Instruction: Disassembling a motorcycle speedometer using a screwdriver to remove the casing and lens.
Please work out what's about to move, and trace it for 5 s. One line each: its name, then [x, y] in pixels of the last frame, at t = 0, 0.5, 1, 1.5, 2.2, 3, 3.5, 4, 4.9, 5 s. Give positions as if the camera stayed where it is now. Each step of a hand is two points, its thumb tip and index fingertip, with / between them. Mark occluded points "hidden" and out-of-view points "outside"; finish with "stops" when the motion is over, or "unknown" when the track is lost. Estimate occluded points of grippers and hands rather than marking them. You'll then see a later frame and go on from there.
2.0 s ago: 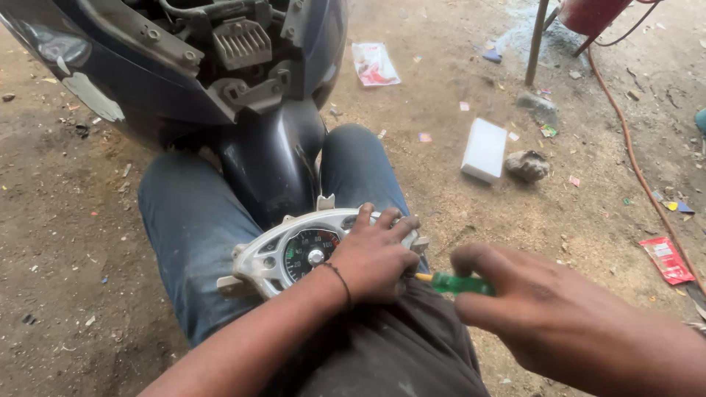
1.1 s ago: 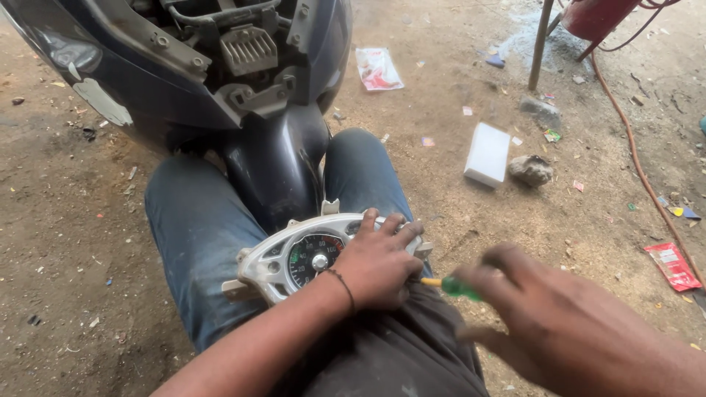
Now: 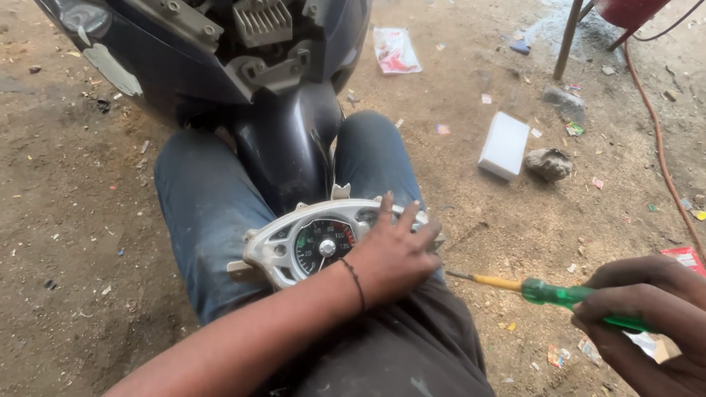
silver speedometer cluster: [333, 243] [333, 243] [335, 242] [336, 245] [338, 244] [347, 256] [347, 256] [347, 256] [330, 266] [331, 266]
green-handled screwdriver: [546, 292] [537, 296] [531, 298] [541, 296] [542, 286] hidden hidden hidden [310, 353] [289, 361]
left hand: [429, 269]/[416, 266] [428, 272]/[414, 267] [437, 280]/[424, 267] [423, 276]/[435, 254] [429, 277]/[438, 252] [298, 373]/[299, 359] outside/[283, 393] [275, 316]/[247, 260] [293, 316]/[252, 245] [289, 315]/[254, 242]
right hand: [581, 322]/[580, 309] [568, 321]/[570, 309] [559, 321]/[563, 308] [577, 318]/[582, 311] [573, 307]/[580, 293] unknown

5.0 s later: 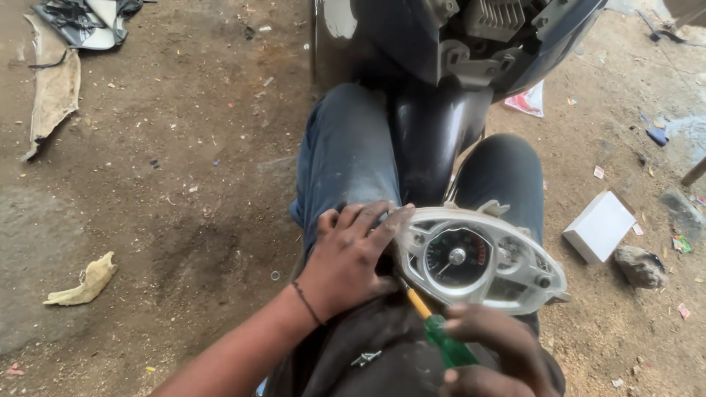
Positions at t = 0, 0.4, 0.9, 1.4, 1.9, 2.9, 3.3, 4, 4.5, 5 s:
silver speedometer cluster: [474, 260] [477, 259] [474, 252] [465, 261] [457, 257] [457, 254] [459, 255] [469, 260] [468, 268] [472, 263]
green-handled screwdriver: [438, 329] [417, 298] [479, 305] [486, 262] [461, 268] [444, 254] [452, 248] [462, 235] [456, 251] [458, 241]
left hand: [402, 286]/[407, 207] [397, 284]/[407, 200] [397, 284]/[402, 196] [391, 280]/[397, 199] [395, 276]/[398, 195] [396, 272]/[403, 191] [395, 269]/[405, 191] [394, 260]/[410, 186] stops
right hand: [439, 369]/[451, 368] [427, 377]/[441, 365] [513, 332]/[525, 295] [527, 266]/[532, 263] [516, 305]/[481, 280] [486, 287]/[477, 273] [487, 276]/[486, 251] [474, 280]/[459, 232] [475, 299]/[439, 245] [470, 282]/[461, 242]

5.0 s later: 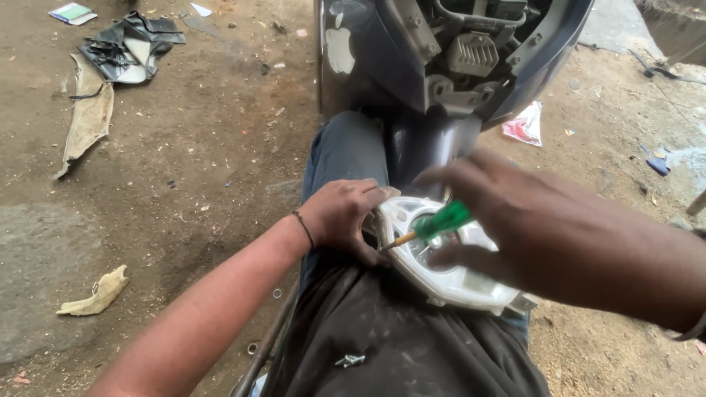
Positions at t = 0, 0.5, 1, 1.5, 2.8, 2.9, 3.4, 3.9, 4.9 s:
silver speedometer cluster: [447, 254] [445, 252] [446, 249] [445, 248] [429, 228] [432, 229] [428, 222] [422, 217] [422, 214]
green-handled screwdriver: [427, 227] [418, 230] [430, 228] [428, 229] [427, 250] [427, 249] [428, 248] [423, 243] [428, 253]
left hand: [384, 260]/[394, 192] [383, 259]/[395, 190] [385, 256]/[398, 188] [384, 255]/[400, 186] [384, 261]/[379, 205] [385, 264]/[377, 223] [387, 259]/[384, 244] [388, 256]/[381, 245] [391, 253]/[383, 236]
right hand: [436, 259]/[431, 230] [457, 259]/[426, 235] [444, 263]/[431, 224] [452, 263]/[446, 225] [487, 296]/[440, 270] [466, 298]/[434, 264] [451, 286]/[443, 261] [481, 285]/[438, 266] [465, 280]/[444, 265]

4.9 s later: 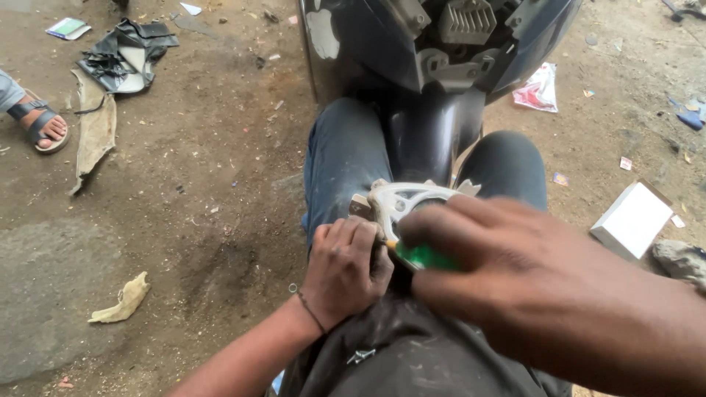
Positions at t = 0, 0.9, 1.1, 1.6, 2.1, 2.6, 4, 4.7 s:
silver speedometer cluster: [410, 210] [440, 240] [449, 240] [444, 239] stops
green-handled screwdriver: [413, 253] [474, 251] [489, 255] [542, 303] [525, 295] [503, 308] [484, 332] [463, 311]
left hand: [384, 251]/[374, 234] [382, 255]/[373, 228] [387, 258]/[380, 227] [381, 248]/[368, 239] [382, 249]/[378, 241] [380, 251]/[378, 231] [353, 373]/[362, 358] [426, 308]/[436, 220]
right hand: [453, 279]/[430, 264] [504, 283]/[515, 258] [512, 281]/[529, 256] [577, 313]/[612, 266] [554, 311]/[587, 278] [528, 337]/[533, 310] [479, 358]/[521, 327] [530, 372]/[508, 362]

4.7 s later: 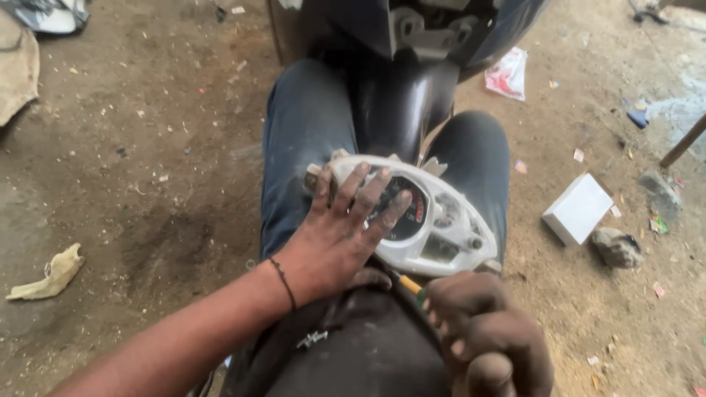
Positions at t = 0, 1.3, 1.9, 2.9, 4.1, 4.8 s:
green-handled screwdriver: [424, 296] [430, 287] [436, 287] [431, 326] [446, 293] [452, 287]
left hand: [388, 289]/[404, 198] [385, 281]/[409, 202] [382, 271]/[411, 250] [375, 281]/[404, 291] [370, 278]/[420, 285] [369, 279]/[428, 285]
right hand: [488, 362]/[465, 349] [451, 347]/[444, 295] [465, 357]/[437, 294] [441, 382]/[423, 326] [475, 357]/[461, 309] [483, 351]/[466, 298]

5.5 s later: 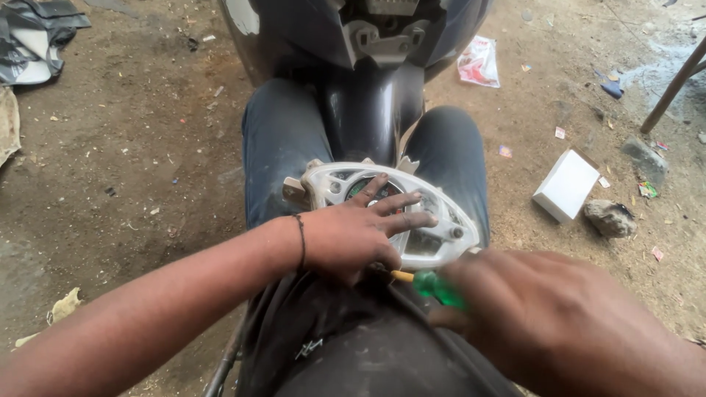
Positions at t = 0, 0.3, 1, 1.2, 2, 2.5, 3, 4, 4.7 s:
silver speedometer cluster: [392, 215] [390, 214] [390, 214] [392, 216] [389, 216] [382, 219] [383, 218] [385, 216] [374, 224]
green-handled screwdriver: [428, 283] [433, 281] [570, 320] [565, 334] [534, 266] [510, 249] [483, 246] [474, 248] [460, 246]
left hand: [354, 272]/[403, 282] [352, 270]/[398, 280] [380, 268]/[374, 263] [378, 270]/[375, 266] [372, 291]/[367, 286] [374, 285]/[379, 277] [366, 290]/[373, 283] [293, 365]/[305, 344] [311, 254]/[320, 159]
right hand: [466, 342]/[445, 290] [461, 348]/[433, 284] [597, 346]/[605, 326] [577, 349]/[590, 332] [533, 232]/[530, 232] [481, 211]/[481, 186] [449, 280]/[451, 208] [441, 269]/[456, 207] [420, 285]/[448, 212]

